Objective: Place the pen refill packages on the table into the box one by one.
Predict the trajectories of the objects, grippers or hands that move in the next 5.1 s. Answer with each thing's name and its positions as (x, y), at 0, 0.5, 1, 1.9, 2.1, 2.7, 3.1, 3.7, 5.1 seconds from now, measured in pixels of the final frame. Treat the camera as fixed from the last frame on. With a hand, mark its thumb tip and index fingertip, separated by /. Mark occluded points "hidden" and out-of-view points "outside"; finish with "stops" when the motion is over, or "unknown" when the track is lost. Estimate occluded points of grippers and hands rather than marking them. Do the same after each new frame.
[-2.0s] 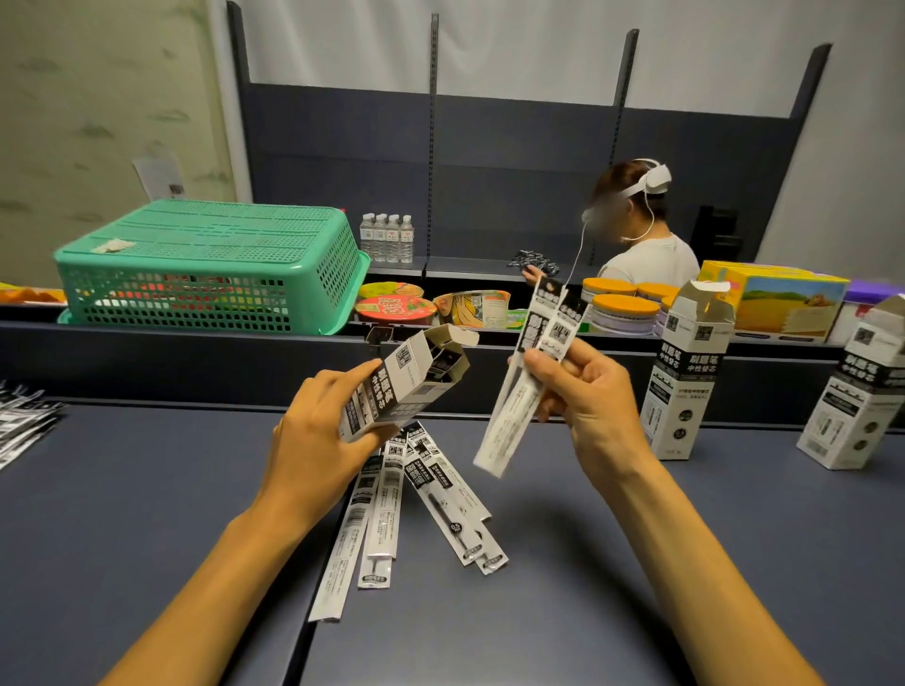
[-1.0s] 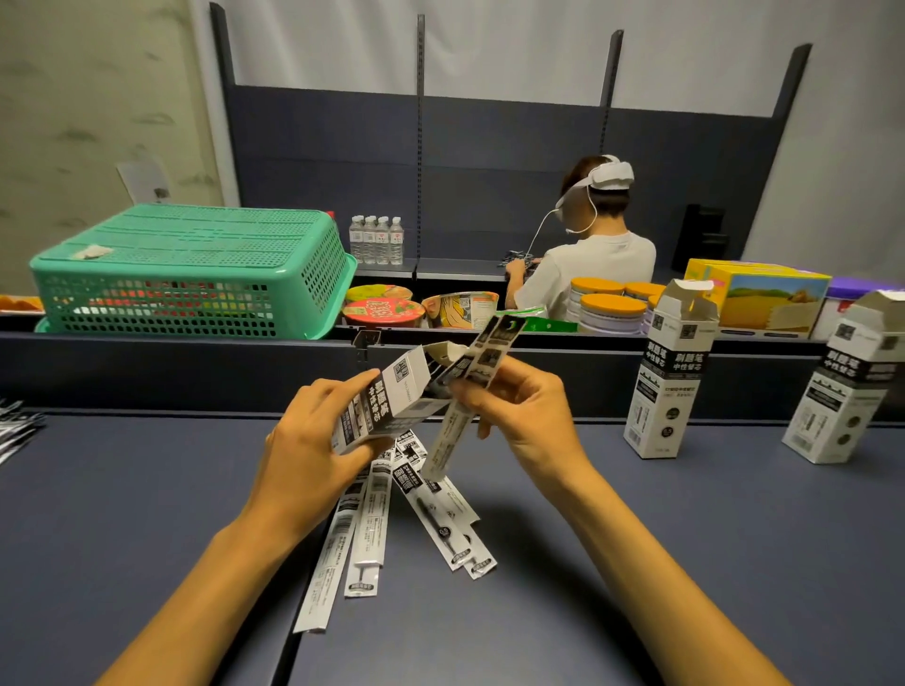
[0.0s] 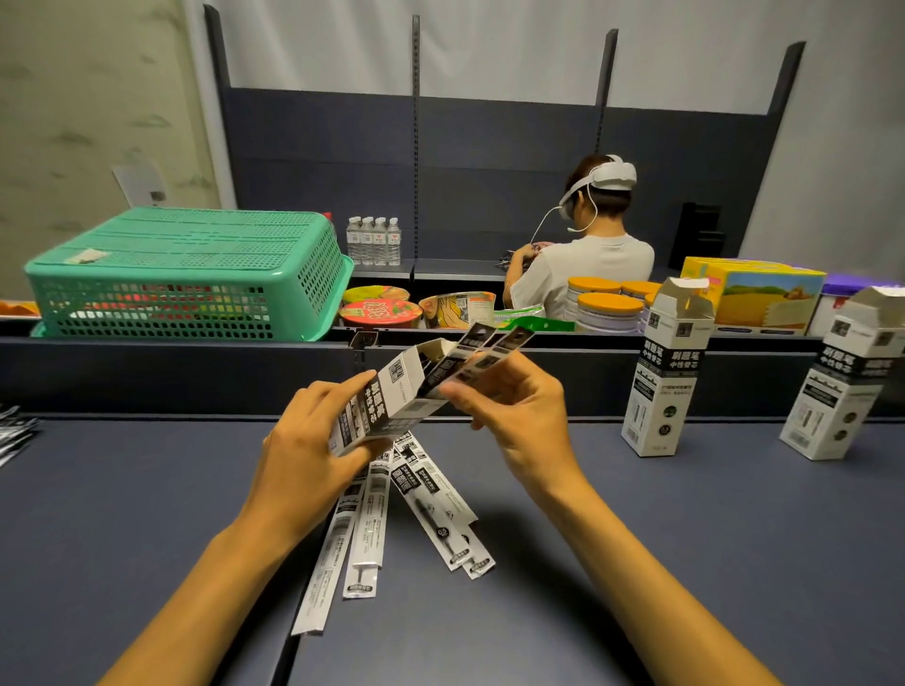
pair of pen refill packages: (467, 364) (453, 365) (447, 362) (454, 369) (451, 363) (458, 367) (457, 352) (466, 369) (437, 383)
right hand: (444, 389)/(459, 373) (453, 386)/(452, 391) (439, 408)/(430, 387) (430, 418)/(423, 400) (432, 422)/(423, 394) (416, 437)/(410, 420) (411, 432)/(407, 408) (447, 391)/(445, 357) (425, 410)/(416, 391)

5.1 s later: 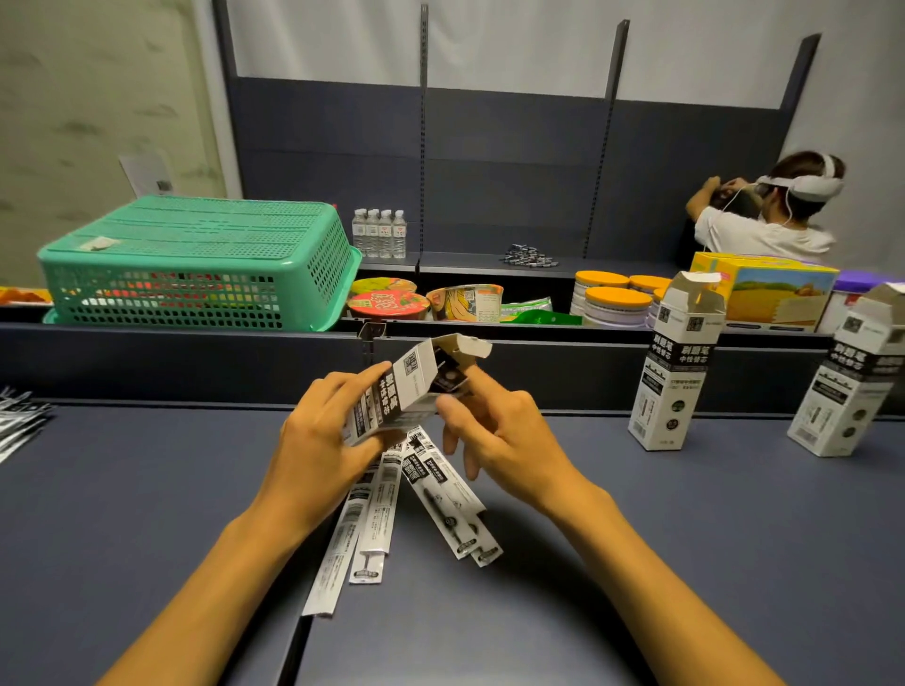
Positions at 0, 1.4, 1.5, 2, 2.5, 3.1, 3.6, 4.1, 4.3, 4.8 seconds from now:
pair of pen refill packages: (443, 505) (464, 485) (467, 475) (536, 362) (575, 325) (556, 320) (510, 349) (484, 358) (475, 370) (473, 384)
left hand: (394, 433)/(384, 358) (386, 423)/(363, 351) (385, 422)/(363, 350) (388, 427)/(370, 354) (390, 431)/(375, 355) (387, 434)/(379, 359) (392, 436)/(386, 362) stops
right hand: (436, 400)/(427, 381) (442, 470)/(463, 476) (444, 461)/(457, 460) (533, 348)/(516, 365) (557, 325)/(553, 334) (525, 335)/(531, 323) (478, 371)/(481, 345) (477, 368)/(479, 355) (472, 378)/(461, 364) (452, 398)/(451, 428)

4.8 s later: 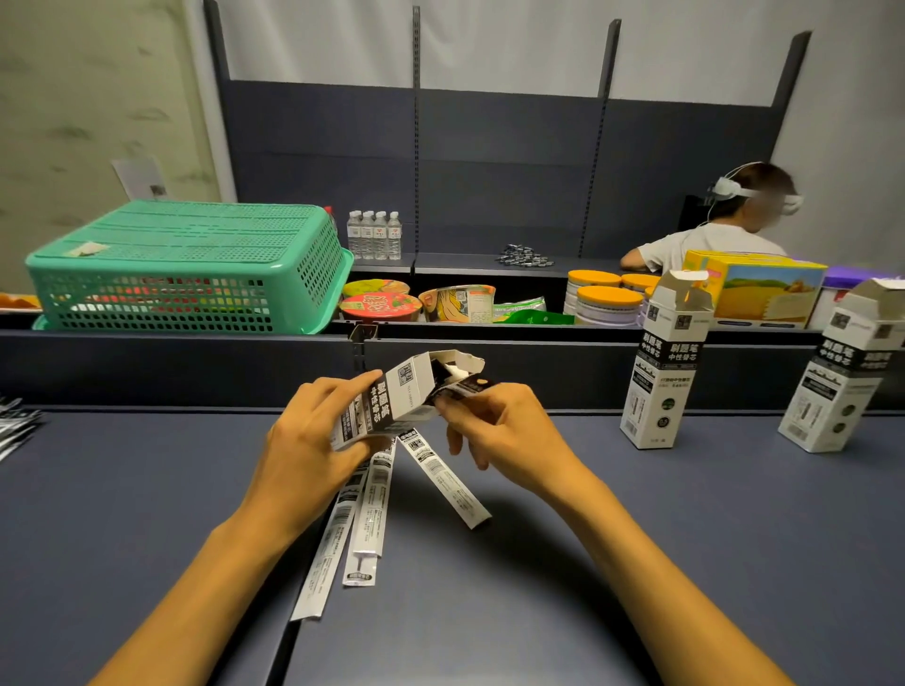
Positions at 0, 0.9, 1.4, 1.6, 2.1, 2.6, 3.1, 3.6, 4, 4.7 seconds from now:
black-and-white pen refill box: (392, 400) (389, 394) (392, 401) (385, 390) (373, 378) stops
pair of pen refill packages: (461, 385) (441, 385) (447, 392) hidden hidden hidden hidden hidden hidden hidden
white pen refill package: (444, 477) (444, 477) (444, 477) (444, 477) (444, 477) (442, 480) (466, 448) (455, 430) (380, 486) (413, 485)
white pen refill package: (373, 498) (373, 498) (373, 498) (373, 498) (373, 498) (373, 498) (373, 498) (373, 498) (373, 498) (405, 497)
pen refill package with black pen picture: (361, 562) (361, 562) (361, 562) (361, 562) (361, 562) (361, 562) (361, 562) (361, 562) (361, 562) (419, 549)
left hand: (375, 440)/(372, 367) (375, 439)/(369, 364) (378, 445)/(374, 371) (377, 437)/(365, 361) (376, 424)/(348, 356) stops
right hand: (440, 399)/(439, 430) (451, 396)/(433, 385) (431, 425)/(408, 398) (444, 415)/(424, 376) (431, 460)/(450, 459) (425, 470)/(447, 474) (446, 437)/(464, 448) (439, 417)/(448, 434) (366, 478)/(381, 477) (384, 479)/(419, 479)

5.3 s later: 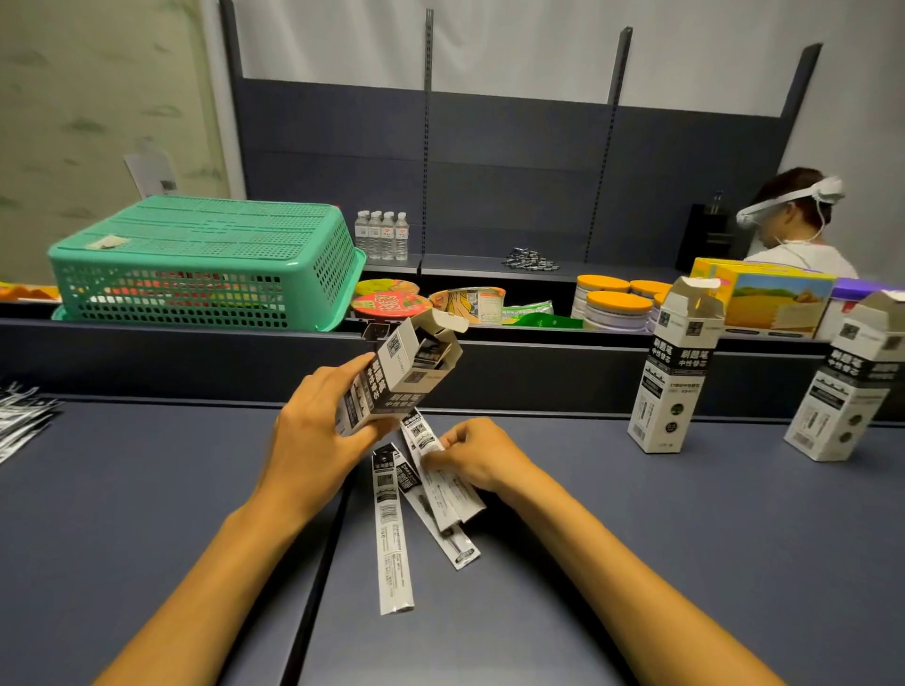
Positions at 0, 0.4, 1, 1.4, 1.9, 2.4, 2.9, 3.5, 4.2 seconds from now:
black-and-white pen refill box: (394, 375) (397, 374) (398, 378) (403, 386) stops
white pen refill package: (445, 468) (483, 420) (572, 340) (557, 334) (541, 343) (508, 363) (523, 358) (502, 366) (496, 367)
white pen refill package: (434, 475) (473, 429) (559, 332) (545, 327) (531, 339) (500, 359) (516, 354) (495, 363) (490, 363)
left hand: (396, 419)/(369, 350) (396, 421)/(372, 351) (399, 425)/(376, 354) (401, 435)/(388, 360) stops
right hand: (419, 460)/(431, 469) (464, 410)/(463, 425) (566, 331)/(549, 335) (531, 335)/(524, 333) (507, 364)/(502, 344) (472, 385)/(464, 371) (491, 378)/(481, 361) (468, 392)/(462, 373) (487, 377)/(480, 370)

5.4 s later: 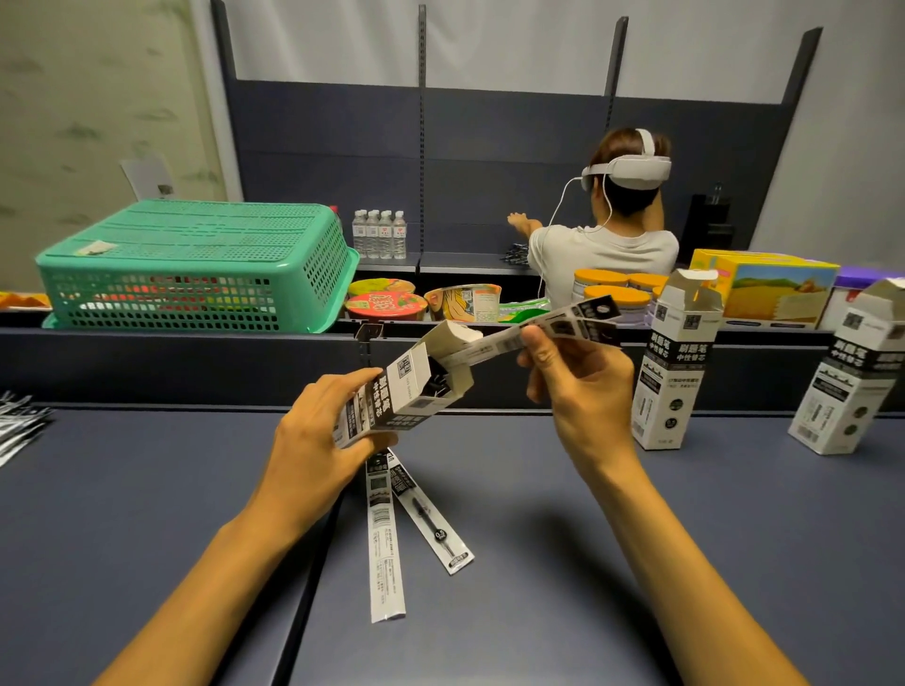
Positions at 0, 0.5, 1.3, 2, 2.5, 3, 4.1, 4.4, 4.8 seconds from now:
white pen refill package: (526, 335) (500, 351) (466, 380) (461, 383) (457, 397) (444, 368) hidden hidden hidden
white pen refill package: (523, 332) (497, 348) (463, 377) (458, 380) (454, 394) (441, 366) hidden hidden hidden
right hand: (530, 334)/(522, 333) (485, 360)/(477, 358) (448, 378)/(463, 428) (447, 392)/(448, 428) (430, 409)/(438, 442) (448, 386)/(444, 372) (409, 420)/(404, 395) (406, 426)/(418, 399) (409, 424)/(408, 377)

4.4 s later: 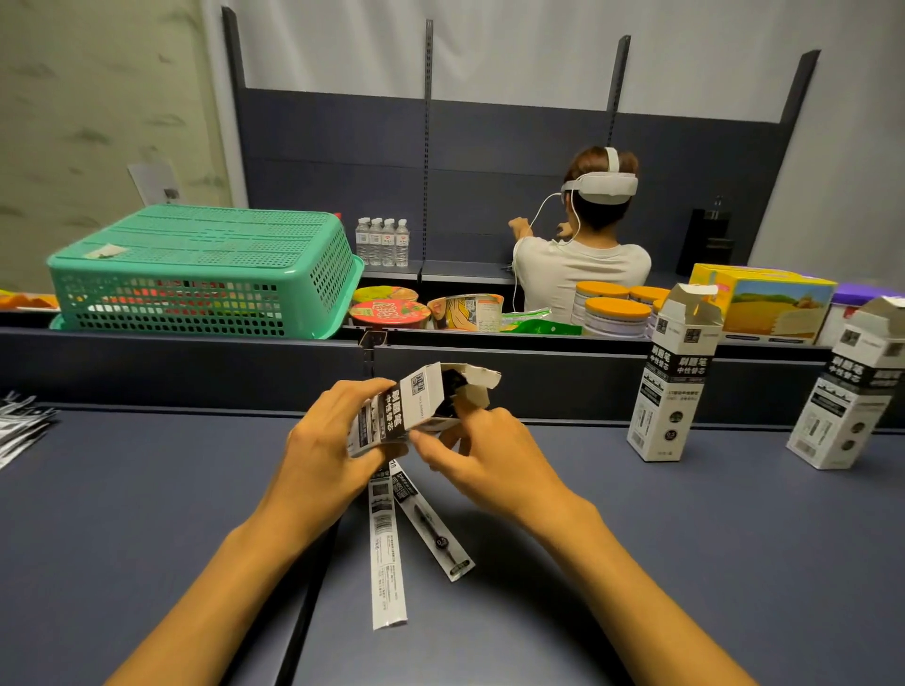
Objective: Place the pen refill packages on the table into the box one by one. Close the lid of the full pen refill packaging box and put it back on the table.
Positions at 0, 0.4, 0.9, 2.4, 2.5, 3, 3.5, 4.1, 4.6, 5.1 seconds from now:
black-and-white pen refill box: (404, 405) (398, 398) (380, 381) (497, 383) stops
left hand: (400, 445)/(393, 381) (405, 439)/(385, 374) (393, 414)/(362, 353) (483, 285)/(495, 297) (483, 286)/(496, 297) (486, 291)/(486, 288) (492, 300)/(489, 276) (494, 296)/(509, 297) (492, 292)/(511, 299) (495, 305)/(510, 302)
right hand: (410, 433)/(423, 406) (414, 431)/(413, 385) (471, 411)/(470, 345) (522, 291)/(505, 298) (521, 292)/(504, 300) (518, 302)/(519, 291) (517, 300)/(520, 285) (519, 295)/(507, 293) (525, 293)/(509, 292) (525, 300)/(507, 296)

